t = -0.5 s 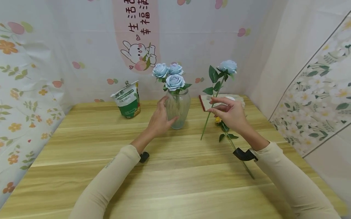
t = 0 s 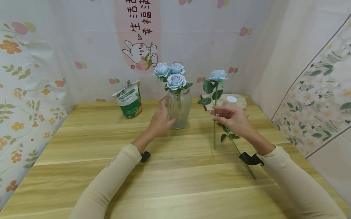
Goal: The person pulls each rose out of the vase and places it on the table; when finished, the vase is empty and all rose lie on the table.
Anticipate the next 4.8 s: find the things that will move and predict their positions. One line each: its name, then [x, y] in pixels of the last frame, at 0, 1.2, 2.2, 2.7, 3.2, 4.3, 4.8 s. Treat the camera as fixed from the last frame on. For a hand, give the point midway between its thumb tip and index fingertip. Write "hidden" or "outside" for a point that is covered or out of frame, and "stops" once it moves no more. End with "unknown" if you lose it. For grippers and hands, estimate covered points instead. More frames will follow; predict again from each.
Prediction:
light blue rose: [216, 106] [220, 134] [219, 141] [219, 143] [219, 144] [214, 125] [214, 125]
right hand: [215, 114] [221, 137] [220, 141] [218, 143] [218, 142] [215, 131] [193, 119]

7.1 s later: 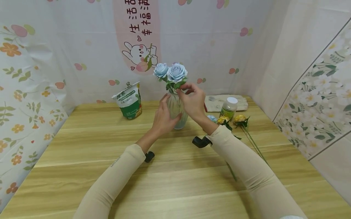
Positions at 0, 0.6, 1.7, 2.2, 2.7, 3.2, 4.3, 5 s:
light blue rose: [178, 92] [183, 85] [196, 67] [206, 57] [196, 82] [196, 92] [201, 105] [203, 123]
right hand: [180, 89] [186, 79] [202, 60] [211, 49] [197, 74] [197, 83] [201, 98] [204, 121]

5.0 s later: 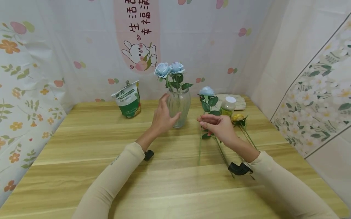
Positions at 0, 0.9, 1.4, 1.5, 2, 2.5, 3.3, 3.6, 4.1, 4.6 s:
light blue rose: [202, 122] [204, 139] [202, 146] [201, 147] [201, 145] [200, 143] [201, 146] [203, 145] stops
right hand: [203, 120] [204, 139] [202, 147] [201, 148] [201, 146] [200, 145] [200, 148] [202, 148] [207, 140] [194, 107]

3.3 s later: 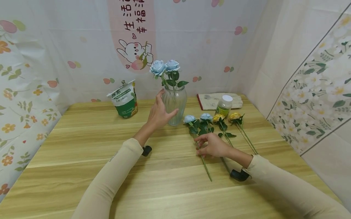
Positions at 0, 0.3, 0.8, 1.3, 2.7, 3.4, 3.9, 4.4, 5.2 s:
light blue rose: [174, 88] [174, 88] [174, 88] [174, 88] [169, 87] [168, 86] [168, 85] [169, 84] [185, 66]
right hand: [197, 147] [199, 147] [204, 139] [190, 106] [169, 90] [169, 91] [168, 87] [168, 89] [185, 66]

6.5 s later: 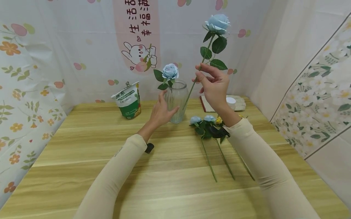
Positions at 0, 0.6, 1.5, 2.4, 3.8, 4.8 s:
light blue rose: [202, 65] [193, 98] [192, 147] [190, 153] stops
right hand: [199, 69] [193, 103] [193, 150] [191, 152] [189, 134] [173, 95]

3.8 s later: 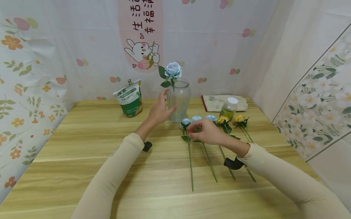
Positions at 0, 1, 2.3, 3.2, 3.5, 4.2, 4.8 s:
light blue rose: [174, 90] [174, 90] [173, 80] [180, 62] [192, 51] [187, 100] [182, 131]
right hand: [190, 134] [175, 94] [176, 79] [180, 62] [191, 56] [187, 102] [182, 130]

